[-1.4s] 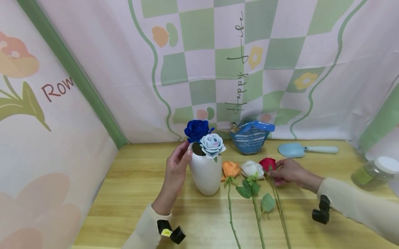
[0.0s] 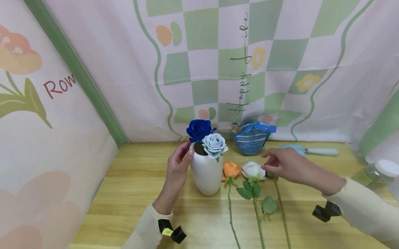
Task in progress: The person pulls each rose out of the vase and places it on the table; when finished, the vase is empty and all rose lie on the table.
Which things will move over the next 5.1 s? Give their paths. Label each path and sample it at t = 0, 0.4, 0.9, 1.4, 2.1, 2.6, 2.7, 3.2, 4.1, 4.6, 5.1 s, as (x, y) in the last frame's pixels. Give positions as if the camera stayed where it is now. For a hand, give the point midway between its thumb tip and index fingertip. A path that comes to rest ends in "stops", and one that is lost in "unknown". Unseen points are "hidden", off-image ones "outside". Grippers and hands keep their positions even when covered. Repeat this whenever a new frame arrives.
light blue rose: (214, 145) (214, 145) (214, 145) (217, 138) (219, 135) (220, 134) (219, 134) (213, 132) (236, 114) (254, 110) (275, 103)
right hand: (270, 163) (239, 155) (224, 146) (224, 140) (229, 135) (230, 133) (229, 133) (225, 132) (240, 119) (256, 112) (272, 105)

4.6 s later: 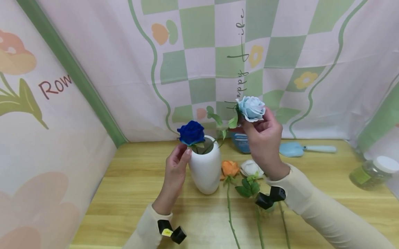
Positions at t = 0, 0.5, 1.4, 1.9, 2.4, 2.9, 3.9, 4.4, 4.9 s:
light blue rose: (252, 109) (273, 101) (287, 100) (293, 106) (310, 108) (303, 124) (291, 151) (289, 160) (288, 164)
right hand: (253, 111) (269, 103) (283, 104) (289, 108) (306, 110) unknown

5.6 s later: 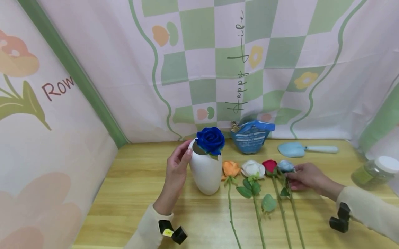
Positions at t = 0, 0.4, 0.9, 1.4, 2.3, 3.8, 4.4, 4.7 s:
dark blue rose: (210, 140) (210, 140) (210, 140) (210, 140) (203, 143) (217, 123) (228, 115) (239, 107)
right hand: (295, 176) (299, 171) (297, 157) (257, 148) (214, 149) (226, 134) (233, 126) (240, 116)

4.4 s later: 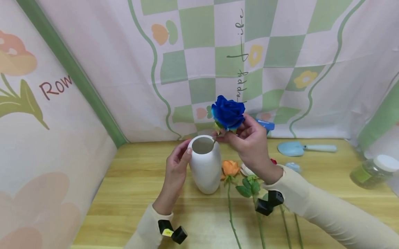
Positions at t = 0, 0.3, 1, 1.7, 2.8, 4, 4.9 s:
dark blue rose: (228, 113) (238, 106) (269, 94) (293, 91) (292, 111) (310, 162) (307, 170)
right hand: (232, 125) (239, 115) (264, 102) (287, 99) (293, 121) (318, 175) (319, 180)

